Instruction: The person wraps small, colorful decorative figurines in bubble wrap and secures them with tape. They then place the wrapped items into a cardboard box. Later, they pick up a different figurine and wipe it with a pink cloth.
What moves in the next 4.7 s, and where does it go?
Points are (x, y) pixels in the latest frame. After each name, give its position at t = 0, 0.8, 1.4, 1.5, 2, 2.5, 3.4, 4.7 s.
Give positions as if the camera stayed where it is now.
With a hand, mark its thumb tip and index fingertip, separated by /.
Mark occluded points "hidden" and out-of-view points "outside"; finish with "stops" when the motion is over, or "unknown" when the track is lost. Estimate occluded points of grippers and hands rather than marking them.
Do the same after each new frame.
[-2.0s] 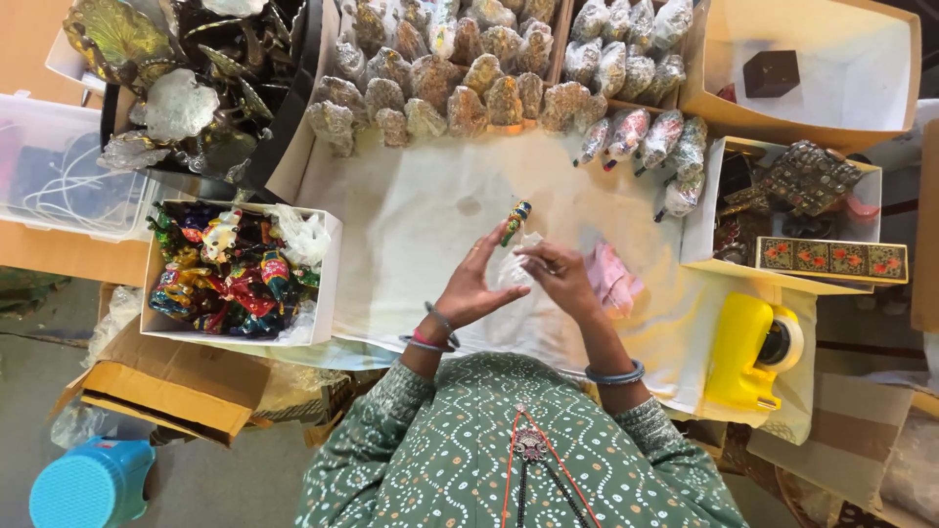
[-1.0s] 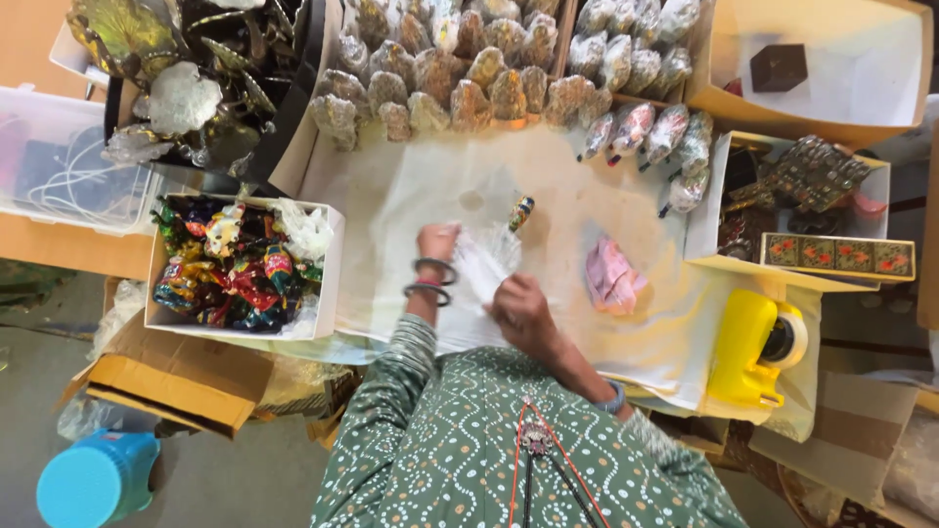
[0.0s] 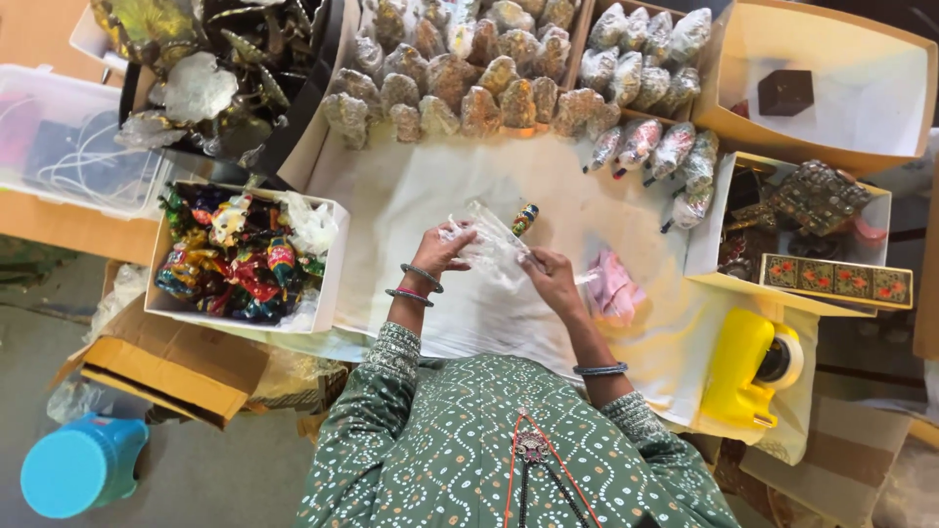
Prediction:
clear plastic wrap sheet: (493, 249) (524, 252) (532, 213) (531, 200) (526, 209) (516, 200) (551, 178) (533, 220)
left hand: (473, 231)/(473, 225) (515, 277)/(512, 261) (485, 201)/(489, 192) (485, 191)/(481, 164) (473, 186)/(461, 161) (517, 227)/(509, 185) (533, 239)/(520, 155) (509, 198)/(493, 186)
right hand: (520, 261)/(523, 257) (578, 244)/(569, 257) (598, 193)/(586, 201) (590, 189)/(581, 197) (593, 209)/(602, 195) (551, 224)/(562, 206) (587, 175)/(590, 176) (524, 215)/(542, 191)

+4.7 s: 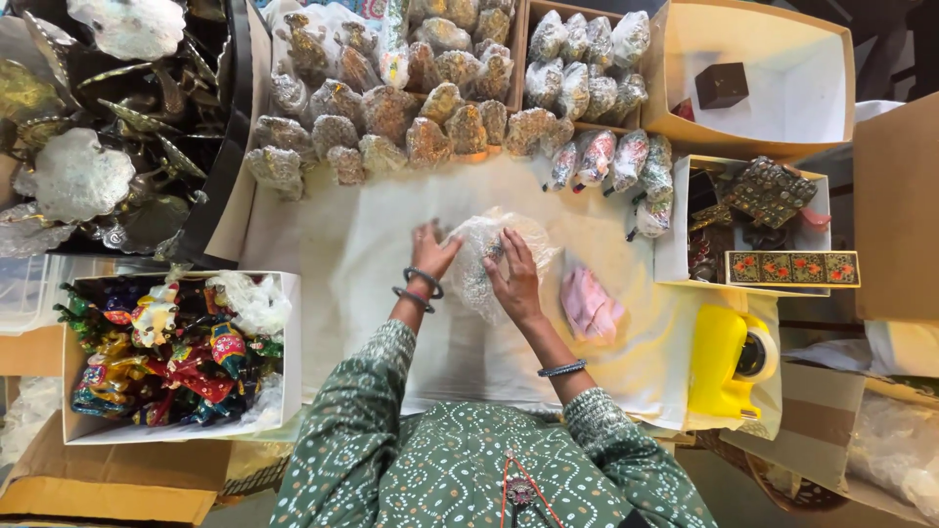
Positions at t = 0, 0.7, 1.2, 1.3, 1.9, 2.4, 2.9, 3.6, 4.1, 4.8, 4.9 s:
small green painted figurine: (493, 251) (493, 253) (491, 252) (490, 250) (485, 280) (488, 285) (494, 287) (498, 284) stops
clear plastic wrap sheet: (494, 260) (493, 253) (491, 252) (490, 250) (485, 284) (488, 286) (494, 290) stops
left hand: (463, 234)/(444, 222) (487, 245)/(490, 226) (508, 274)/(489, 228) (502, 266)/(486, 228) (486, 288)/(496, 284) (485, 290)/(481, 268) (489, 296)/(487, 270) (494, 285)/(503, 268) (487, 277)/(499, 268) (458, 270)/(462, 271) (465, 273)/(467, 264)
right hand: (486, 260)/(501, 232) (469, 277)/(508, 224) (483, 267)/(514, 227) (481, 273)/(513, 231) (492, 291)/(505, 250) (489, 299)/(499, 296) (526, 290)/(523, 274) (538, 293)/(523, 280) (513, 292)/(532, 276) (526, 274)/(522, 269) (527, 275)/(521, 270)

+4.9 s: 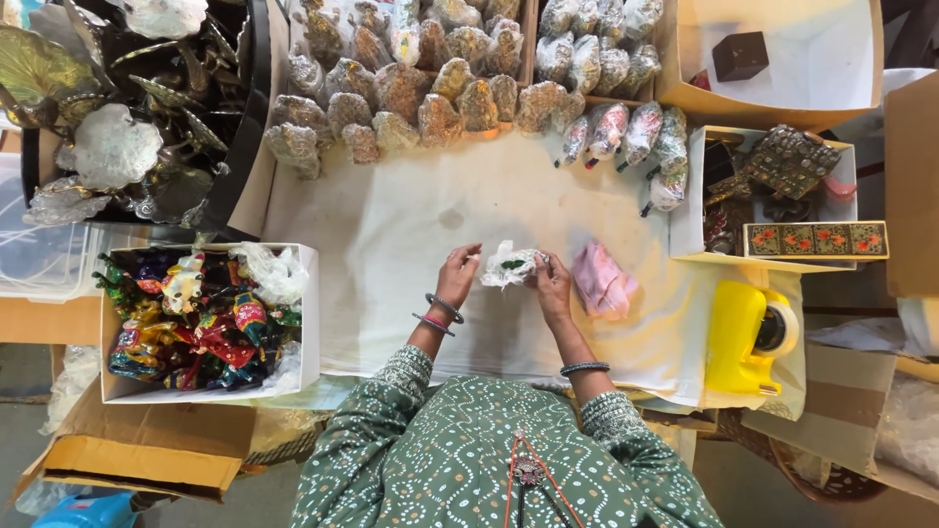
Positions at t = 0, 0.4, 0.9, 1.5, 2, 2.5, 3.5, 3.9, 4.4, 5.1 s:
left hand: (475, 254)/(478, 245) (476, 280)/(486, 257) (481, 274)/(479, 268) (485, 308)/(491, 289) (506, 282)/(493, 269) (508, 266)/(495, 256) (497, 275)/(504, 263) stops
right hand: (537, 256)/(532, 251) (536, 258)/(530, 254) (535, 260)/(529, 255) (535, 257)/(529, 254) (532, 260)/(529, 255) (531, 264)/(533, 252) (516, 279)/(517, 269) (534, 295)/(531, 267) (519, 272)/(521, 264) (510, 252)/(512, 246)

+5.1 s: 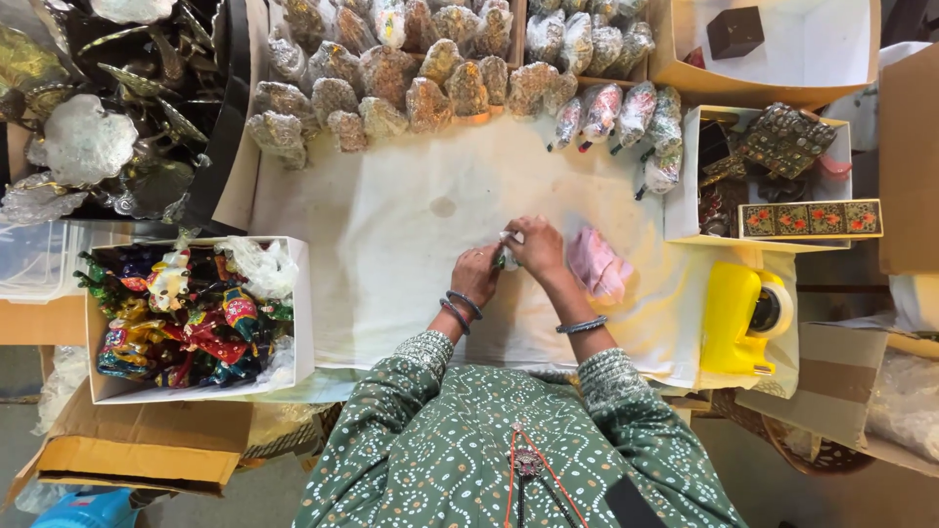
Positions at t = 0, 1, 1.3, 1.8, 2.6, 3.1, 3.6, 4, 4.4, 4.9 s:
right hand: (507, 238)/(508, 232) (515, 261)/(517, 254) (512, 248)/(514, 240) (517, 269)/(521, 261) (523, 273)/(524, 268) (523, 255)/(529, 261) (530, 251)/(535, 256) (536, 258)/(539, 244) (519, 251)/(523, 246) (526, 256)/(530, 252)

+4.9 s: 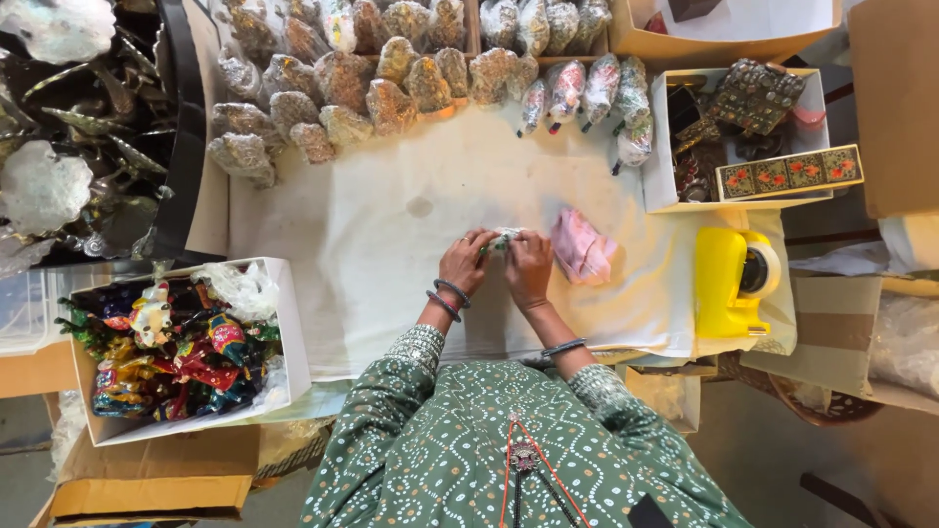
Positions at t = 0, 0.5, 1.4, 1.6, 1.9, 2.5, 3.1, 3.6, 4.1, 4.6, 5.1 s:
right hand: (507, 247)/(510, 243) (511, 243)/(509, 234) (513, 255)/(511, 233) (519, 262)/(524, 246) (521, 246)/(525, 228) (520, 251)/(522, 242) (517, 244)/(517, 240) (511, 230)/(512, 225) (514, 245)/(509, 217) (504, 245)/(501, 230) (508, 252)/(499, 239)

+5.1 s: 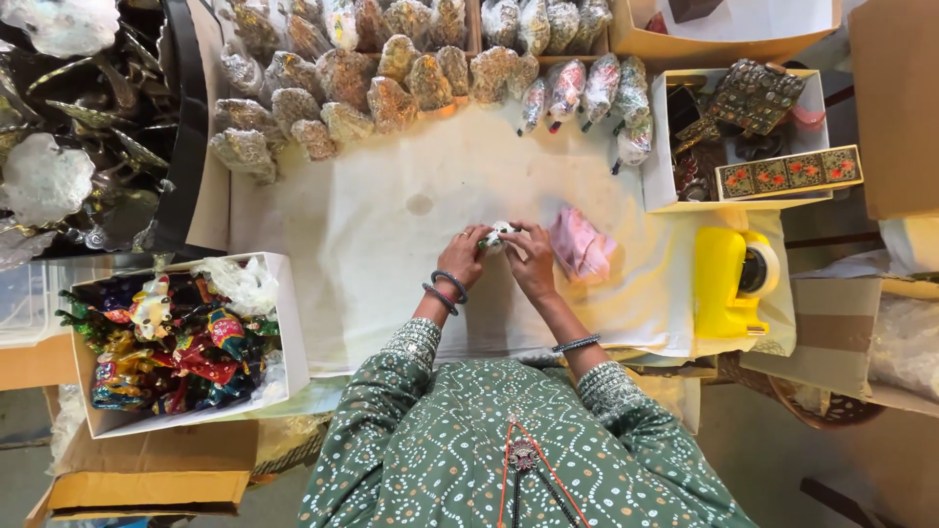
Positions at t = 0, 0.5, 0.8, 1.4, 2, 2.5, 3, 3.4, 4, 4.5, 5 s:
clear plastic wrap sheet: (499, 233) (498, 236) (500, 236) (493, 240) (490, 244) (490, 240) (493, 239) (477, 234) stops
left hand: (484, 250)/(491, 231) (484, 252)/(491, 233) (486, 250)/(491, 234) (481, 257)/(492, 237) (481, 256)/(484, 240) (483, 256)/(483, 234) (480, 249)/(486, 236) (462, 247)/(462, 221) (477, 242)/(476, 230) (478, 235)/(472, 214) (481, 233)/(483, 219)

